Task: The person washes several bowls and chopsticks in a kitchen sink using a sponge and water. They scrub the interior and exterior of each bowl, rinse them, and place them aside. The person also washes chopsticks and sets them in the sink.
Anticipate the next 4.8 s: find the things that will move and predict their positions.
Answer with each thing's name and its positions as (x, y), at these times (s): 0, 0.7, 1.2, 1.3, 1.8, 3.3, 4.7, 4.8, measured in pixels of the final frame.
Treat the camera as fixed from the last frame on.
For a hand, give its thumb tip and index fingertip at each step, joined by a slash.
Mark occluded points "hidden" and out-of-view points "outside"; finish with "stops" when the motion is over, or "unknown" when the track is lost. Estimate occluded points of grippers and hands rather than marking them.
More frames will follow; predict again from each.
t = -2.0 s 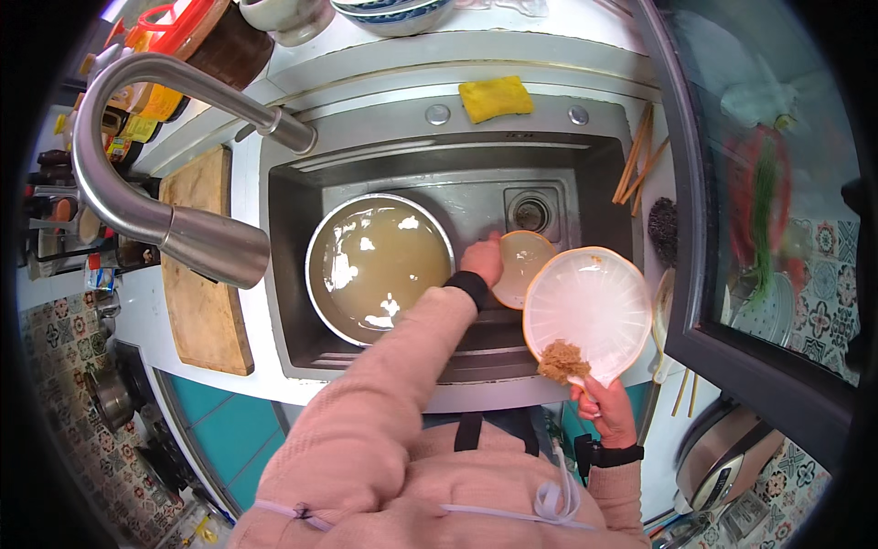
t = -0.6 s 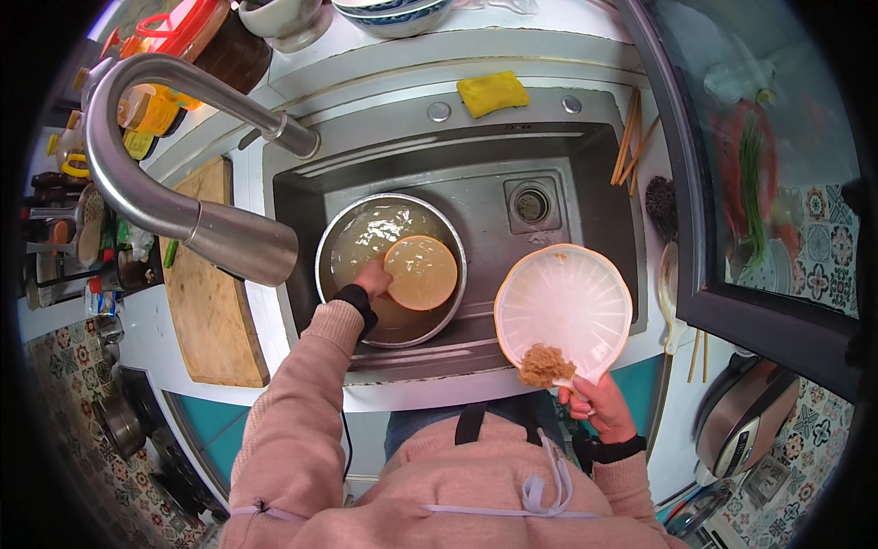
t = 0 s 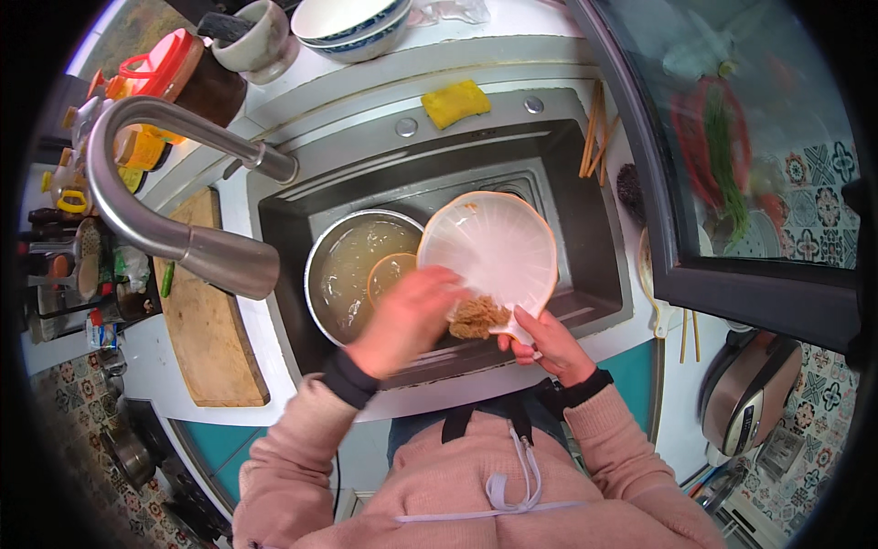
white orange-rimmed dish with handle: (488, 259) (450, 236) (457, 216) (452, 219) (442, 237) (430, 276) (434, 279) (438, 276)
brown scrubbing sponge: (477, 317) (464, 295) (467, 293) (467, 292) (468, 285) (456, 251) (393, 237) (383, 257)
left hand: (436, 302)/(448, 285) (465, 296)/(469, 281) (470, 310)/(474, 295) (479, 320)/(484, 308) (464, 287)/(466, 275) (443, 260)/(443, 252) (390, 239)/(382, 243) (382, 257)/(377, 258)
right hand: (517, 309)/(502, 318) (493, 268)/(463, 287) (481, 260)/(454, 261) (483, 256)/(454, 258) (457, 316)/(451, 286) (467, 342)/(461, 326) (466, 343)/(458, 322) (469, 337)/(462, 316)

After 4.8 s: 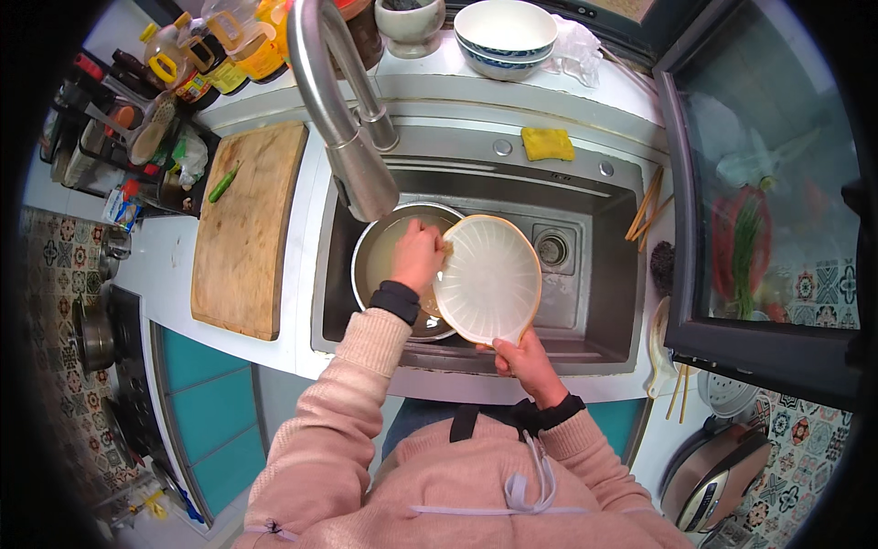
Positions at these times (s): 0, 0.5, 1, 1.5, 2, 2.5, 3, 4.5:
white orange-rimmed dish with handle: (487, 280) (507, 281) (489, 273) (489, 278) (485, 266) (501, 264) (509, 258) (519, 263)
brown scrubbing sponge: (442, 248) (483, 264) (528, 282) (464, 268) (541, 279) (480, 290) (472, 268) (434, 258)
left hand: (441, 248)/(435, 247) (396, 276)/(391, 267) (523, 278)/(530, 268) (459, 269)/(459, 260) (530, 281)/(546, 272) (481, 296)/(486, 285) (468, 277)/(476, 270) (434, 268)/(443, 255)
right hand: (496, 341)/(494, 322) (511, 335)/(507, 321) (497, 330)/(491, 319) (489, 335)/(484, 323) (489, 332)/(495, 316) (499, 317)/(501, 309) (512, 305)/(508, 304) (540, 294)/(517, 300)

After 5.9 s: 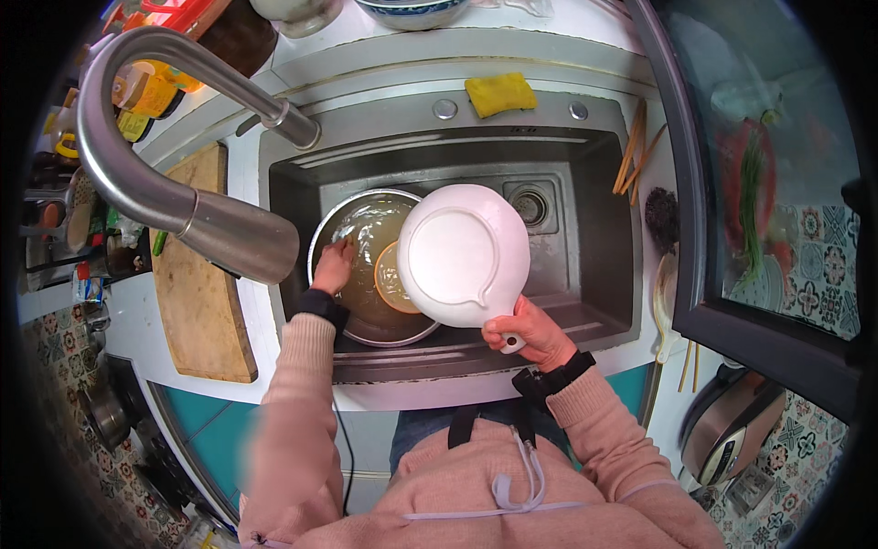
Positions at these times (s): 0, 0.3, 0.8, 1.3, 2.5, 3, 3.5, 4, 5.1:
white orange-rimmed dish with handle: (464, 255) (476, 255) (460, 252) (479, 260) (485, 264) (473, 262) (485, 261) (500, 244) (446, 246)
brown scrubbing sponge: (348, 248) (392, 250) (513, 255) (505, 237) hidden (518, 256) (536, 262) (445, 273) hidden
left hand: (352, 250)/(354, 249) (359, 266)/(361, 260) (486, 261)/(499, 237) (497, 262)/(510, 228) (359, 263)/(356, 257) (497, 276)/(519, 253) (510, 295)/(533, 265) (457, 282)/(448, 264) (396, 263)/(401, 240)
right hand: (488, 327)/(478, 308) (494, 324)/(485, 304) (486, 328)/(473, 296) (501, 337)/(492, 298) (511, 336)/(503, 295) (493, 335)/(484, 297) (505, 342)/(501, 300) (504, 319)/(501, 281) (511, 298)/(518, 258)

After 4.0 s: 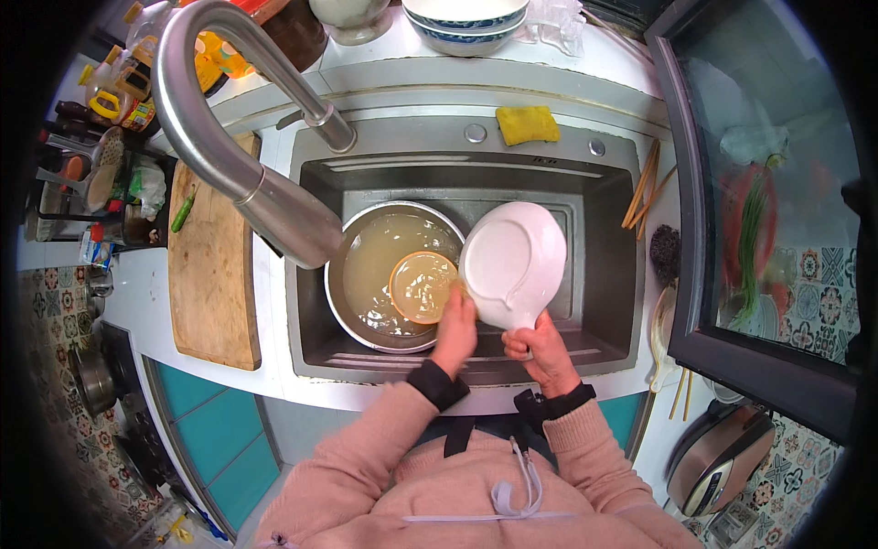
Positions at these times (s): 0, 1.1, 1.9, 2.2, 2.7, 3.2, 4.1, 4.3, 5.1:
white orange-rimmed dish with handle: (513, 265) (462, 261) (484, 262) (478, 250) (493, 261) (487, 252) (479, 258) (475, 269) (630, 431)
brown scrubbing sponge: (457, 288) hidden (385, 267) (503, 291) (448, 252) (497, 313) (504, 261) (472, 266) (380, 280)
left hand: (468, 298)/(461, 280) (415, 272)/(421, 251) (388, 280)/(390, 265) (492, 321)/(502, 300) (453, 277)/(458, 260) (480, 337)/(491, 323) (484, 287)/(497, 271) (429, 260)/(437, 250) (382, 285)/(384, 282)
right hand: (511, 335)/(511, 300) (520, 315)/(530, 278) (529, 289)/(488, 303) (525, 282)/(486, 288) (538, 294)/(498, 307) (517, 290)/(485, 296) (495, 314)/(497, 293) (494, 325)/(502, 298) (618, 469)/(608, 463)

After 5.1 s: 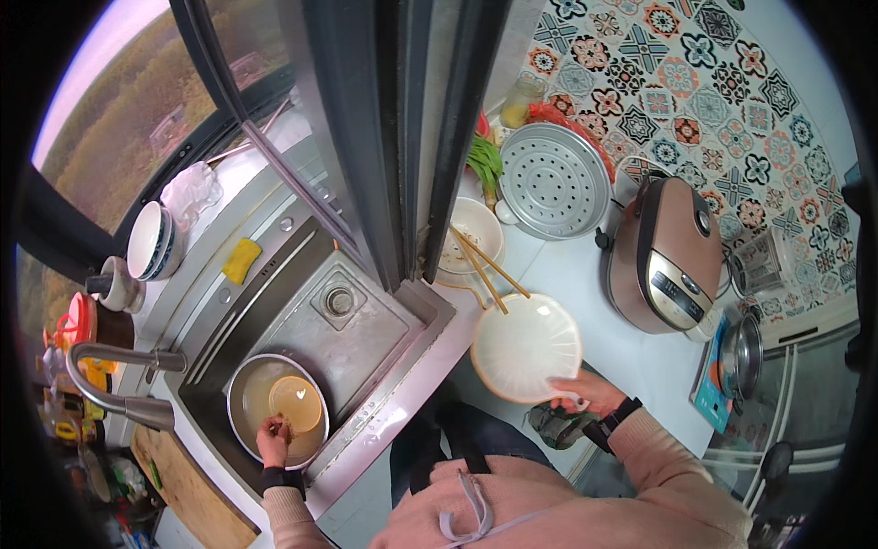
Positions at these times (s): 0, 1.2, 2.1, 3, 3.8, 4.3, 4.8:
white orange-rimmed dish with handle: (527, 347) (539, 285) stops
brown scrubbing sponge: (279, 423) (273, 407) (284, 396) (284, 441) (296, 434) hidden hidden
bunch of wooden chopsticks: (332, 214) (332, 214) (332, 214) (337, 194) (272, 389) stops
white bowl with blue pattern: (466, 236) hidden hidden hidden hidden (500, 284) (506, 270)
left hand: (283, 425)/(281, 422) (277, 413)/(272, 409) (290, 402)/(286, 397) (286, 448)/(281, 442) (296, 436)/(292, 429) (316, 429)/(314, 425) (321, 424)/(320, 423)
right hand: (550, 382)/(544, 385) (546, 278)/(546, 261) (353, 236)/(363, 214) (357, 222)/(353, 203) (285, 372)/(270, 364) (519, 273)/(517, 275) (522, 269)/(506, 279)

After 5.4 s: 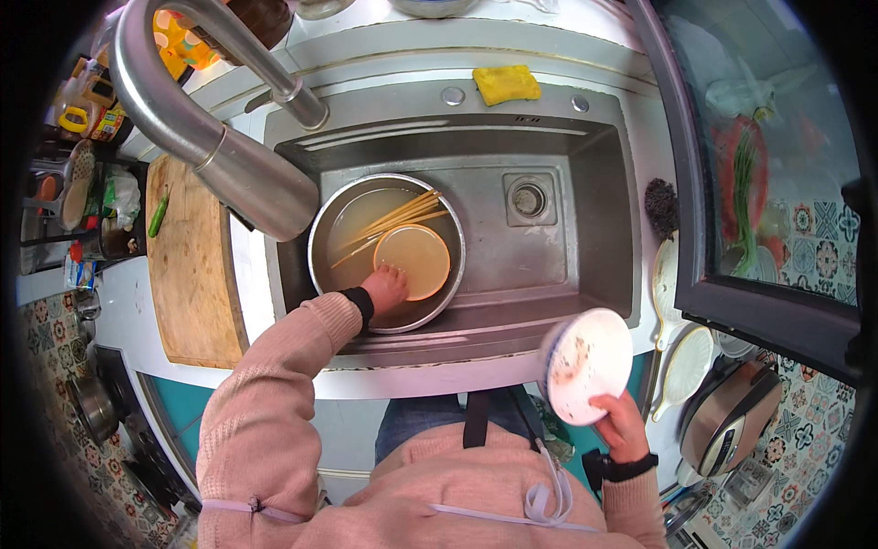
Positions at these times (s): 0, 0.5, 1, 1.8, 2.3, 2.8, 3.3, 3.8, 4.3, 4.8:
small yellow bowl: (412, 262) (404, 256) (349, 262) (343, 275) (395, 271) (424, 265) (431, 267) (434, 268) (428, 259) (420, 263)
white bowl with blue pattern: (586, 366) (508, 272) (437, 252) (390, 267) (384, 268) (374, 270) stops
left hand: (393, 291)/(392, 287) (384, 290)/(386, 284) (337, 307)/(338, 301) (330, 328)/(334, 321) (387, 320)/(389, 312) (440, 327)/(457, 299) (457, 311)/(459, 294) (401, 295)/(411, 279) (408, 284)/(400, 278) (388, 282)/(382, 285)
right hand: (593, 401)/(591, 365) (536, 303)/(541, 264) (454, 260)/(466, 211) (403, 264)/(408, 241) (421, 267)/(422, 230) (454, 259)/(457, 227) (458, 257)/(461, 225) (460, 262)/(460, 232) (452, 263)/(465, 227) (445, 286)/(461, 231)

